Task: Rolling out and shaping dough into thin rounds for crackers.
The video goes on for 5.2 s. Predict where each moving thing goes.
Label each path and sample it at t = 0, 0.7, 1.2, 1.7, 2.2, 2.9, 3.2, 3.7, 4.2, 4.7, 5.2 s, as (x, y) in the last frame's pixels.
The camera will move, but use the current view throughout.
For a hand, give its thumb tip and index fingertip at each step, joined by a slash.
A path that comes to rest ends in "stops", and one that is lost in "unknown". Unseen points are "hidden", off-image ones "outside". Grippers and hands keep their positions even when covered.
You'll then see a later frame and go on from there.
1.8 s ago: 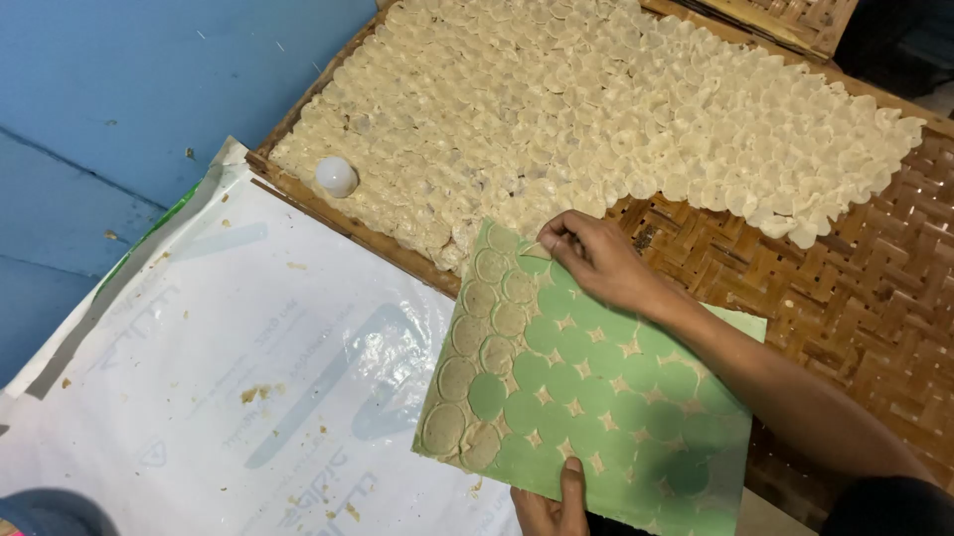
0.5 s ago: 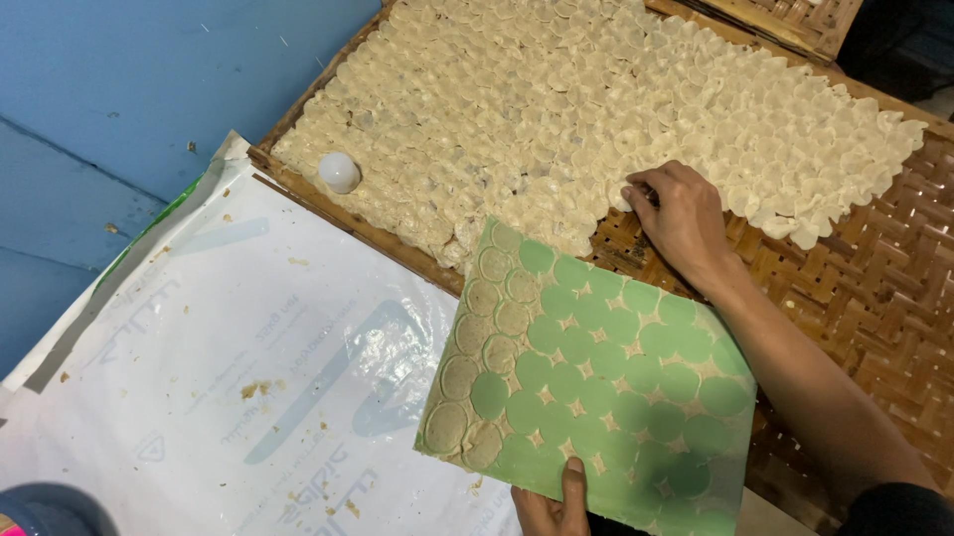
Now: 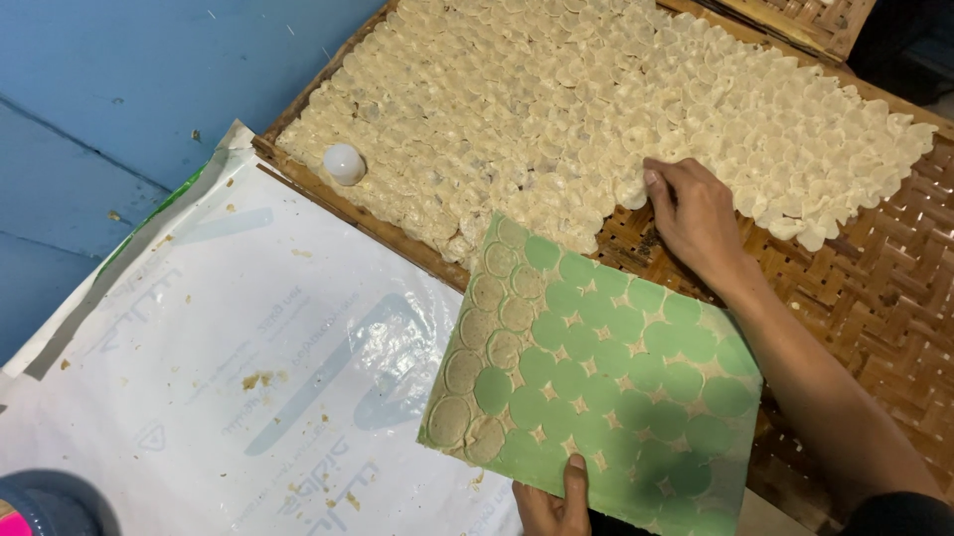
thin dough round: (526, 281) (527, 277) (544, 284) (652, 210) (654, 196) stops
thin dough round: (516, 314) (516, 314) (516, 314) (516, 314) (516, 314) (516, 314) (518, 311) (617, 266) (686, 185) (674, 190) (680, 194)
right hand: (653, 175)/(651, 168) (541, 278)/(543, 271) (564, 285)/(562, 273) (669, 204)/(672, 197) (669, 187)/(668, 173) (530, 320)/(523, 299) (531, 318)/(536, 309) (634, 270)/(631, 259) (689, 184)/(692, 173) (674, 196)/(681, 170) (525, 353)/(509, 329)

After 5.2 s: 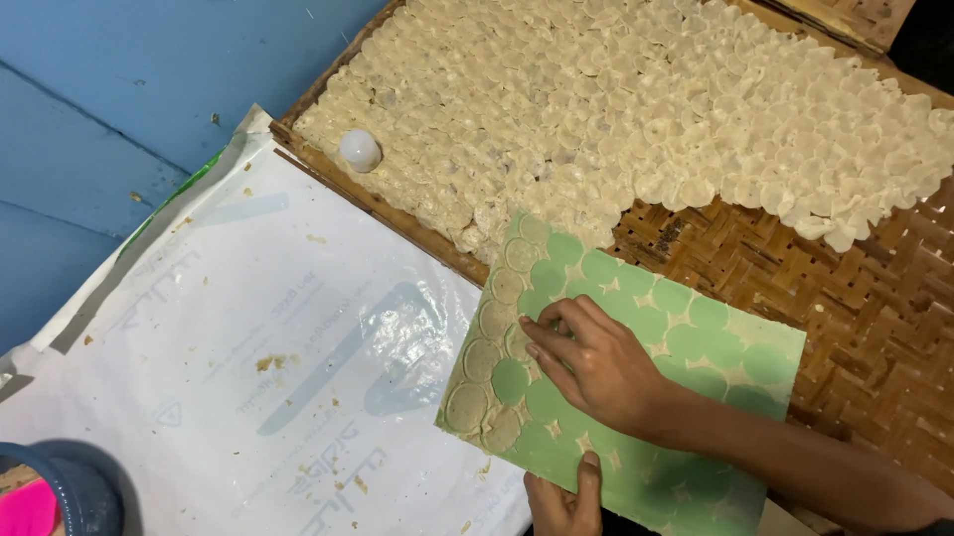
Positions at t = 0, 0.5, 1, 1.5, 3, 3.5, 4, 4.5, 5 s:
green plastic sheet: (616, 380) (618, 378) (615, 381) (616, 383) (627, 386) (637, 383) (608, 384) (605, 385) (610, 392)
thin dough round: (520, 341) (528, 348) (658, 273) (716, 206) (706, 219) stops
thin dough round: (502, 429) (502, 429) (502, 429) (502, 429) (502, 429) (525, 461) (686, 290) (731, 217) (731, 226)
left hand: (593, 466)/(573, 440) (594, 465)/(582, 432) (595, 467)/(571, 433) (594, 468)/(571, 437) (607, 480)/(599, 449) (600, 484)/(598, 484) (589, 469)/(583, 453) (582, 468)/(584, 445) (580, 473)/(586, 462)
right hand: (535, 350)/(520, 326) (540, 358)/(544, 353) (672, 272)/(668, 261) (727, 202)/(733, 191) (528, 449)/(511, 425) (556, 481)/(548, 466) (709, 296)/(703, 285) (743, 208)/(747, 197) (744, 212)/(755, 195)

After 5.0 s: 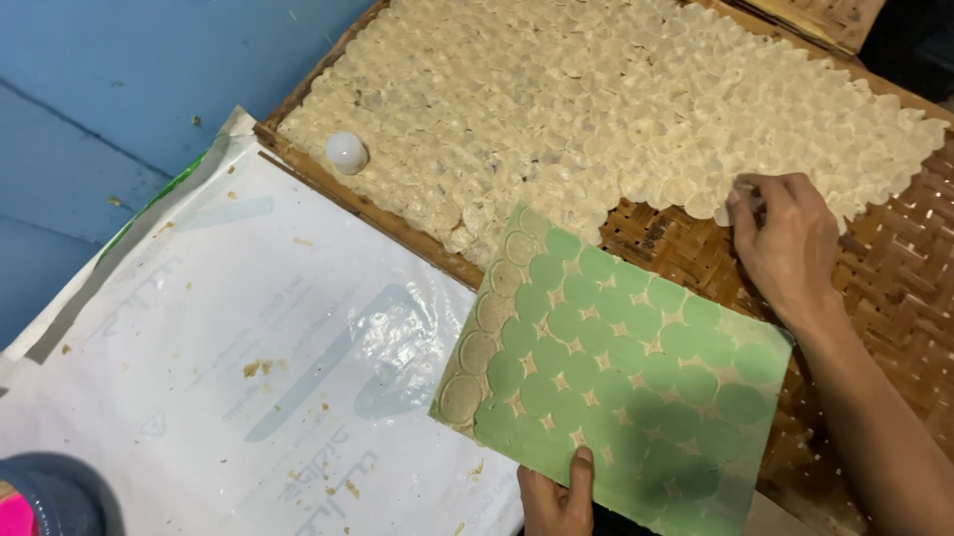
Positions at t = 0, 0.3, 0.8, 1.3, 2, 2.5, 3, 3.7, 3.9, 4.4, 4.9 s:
thin dough round: (726, 210) (747, 206) stops
thin dough round: (504, 278) (504, 278) (504, 278) (507, 280) (512, 281) (645, 265) (755, 205) hidden hidden hidden hidden
left hand: (582, 459)/(588, 449) (580, 459)/(575, 449) (583, 458)/(569, 443) (584, 460)/(570, 442) (582, 460)/(561, 436) (584, 460)/(558, 427) (586, 460)/(561, 432) (586, 458)/(560, 427) (585, 452)/(557, 426) (588, 458)/(567, 430) (584, 459)/(573, 433)
right hand: (738, 197)/(748, 181) (586, 275)/(578, 254) (521, 289)/(505, 267) (519, 288)/(524, 279) (529, 286)/(530, 274) (662, 266)/(657, 252) (763, 200)/(768, 192) (674, 218)/(679, 197) (567, 249)/(551, 218) (542, 253)/(531, 239) (544, 252)/(541, 219)

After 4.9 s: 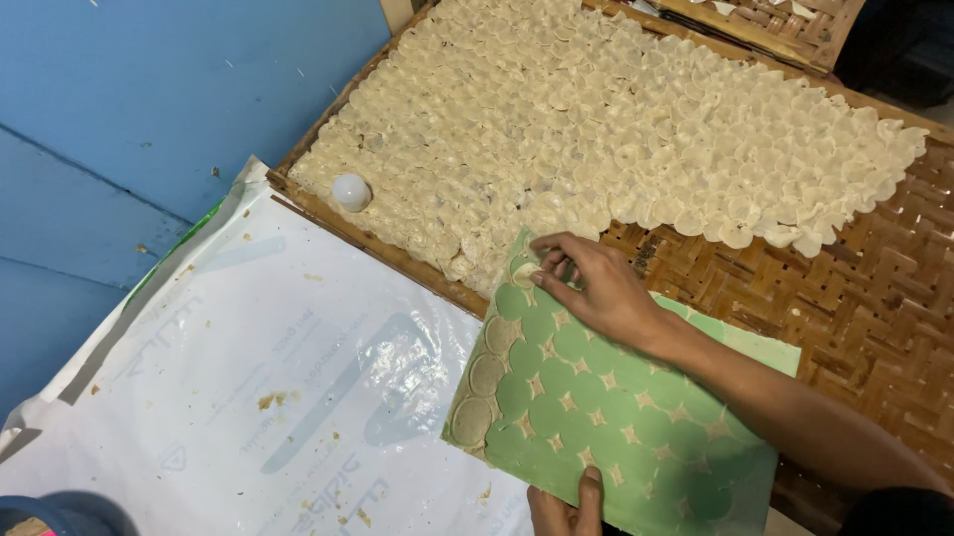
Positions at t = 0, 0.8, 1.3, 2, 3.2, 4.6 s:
green plastic sheet: (617, 395) (607, 411) (651, 407) (652, 408) (650, 410) (664, 405)
thin dough round: (526, 272) (705, 270) (768, 219) (742, 235) (744, 234) (752, 237)
left hand: (590, 483)/(577, 456) (595, 494)/(574, 442) (606, 500)/(590, 439) (608, 497)/(580, 455) (605, 498)/(581, 455) (612, 492)/(597, 473)
right hand: (539, 278)/(535, 247) (715, 274)/(716, 259) (770, 220)/(777, 212) (766, 232)/(764, 219) (757, 233)/(763, 223) (587, 333)/(595, 324)

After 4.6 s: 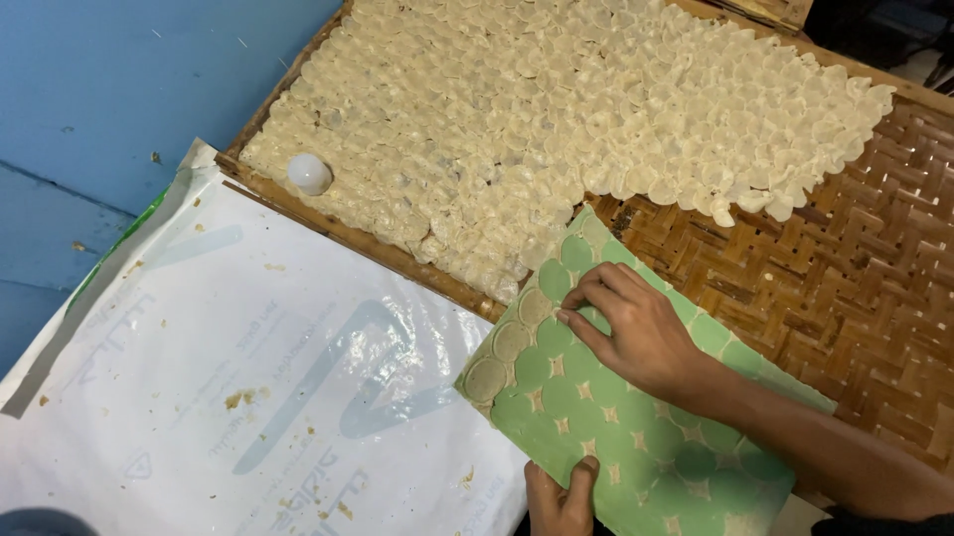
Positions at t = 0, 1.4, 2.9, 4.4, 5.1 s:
thin dough round: (534, 308) (533, 311) (759, 209) (784, 201) (784, 201)
left hand: (591, 471)/(576, 453) (591, 472)/(574, 456) (591, 473)/(588, 435) (591, 468)/(577, 456) (593, 469)/(585, 461)
right hand: (563, 317)/(571, 308) (545, 325)/(554, 316) (757, 211)/(758, 201) (612, 229)/(610, 220) (599, 239)/(603, 228)

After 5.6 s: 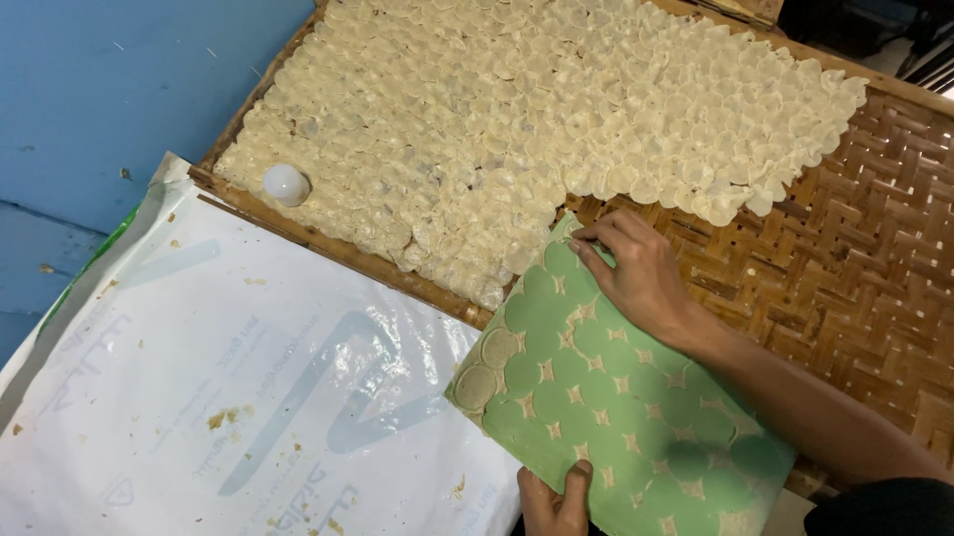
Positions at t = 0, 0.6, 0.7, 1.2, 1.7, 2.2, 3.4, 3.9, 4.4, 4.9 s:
green plastic sheet: (623, 387) (624, 387) (625, 387) (616, 389) (625, 389) (626, 391) (621, 465) (615, 448) (608, 428) (610, 423)
thin dough round: (577, 237) (583, 226) (591, 222) (658, 250) (739, 213) (749, 214) (752, 251) stops
thin dough round: (498, 348) (498, 348) (498, 348) (498, 348) (498, 348) (498, 348) (498, 348) (498, 348) (484, 362) (486, 367)
left hand: (582, 471)/(582, 467) (583, 474)/(569, 457) (583, 473)/(577, 462) (574, 478)/(552, 444) (580, 477)/(564, 448) (581, 476)/(559, 445) (569, 535)/(579, 524) (567, 527)/(574, 513) (559, 511)/(569, 507) (563, 506)/(566, 500)
right hand: (585, 243)/(585, 235) (588, 237)/(590, 232) (599, 232)/(599, 223) (669, 250)/(667, 240) (748, 208)/(755, 202) (766, 209)/(765, 201) (518, 423)/(501, 386) (500, 413)/(468, 387) (479, 388)/(485, 375) (492, 391)/(482, 381)

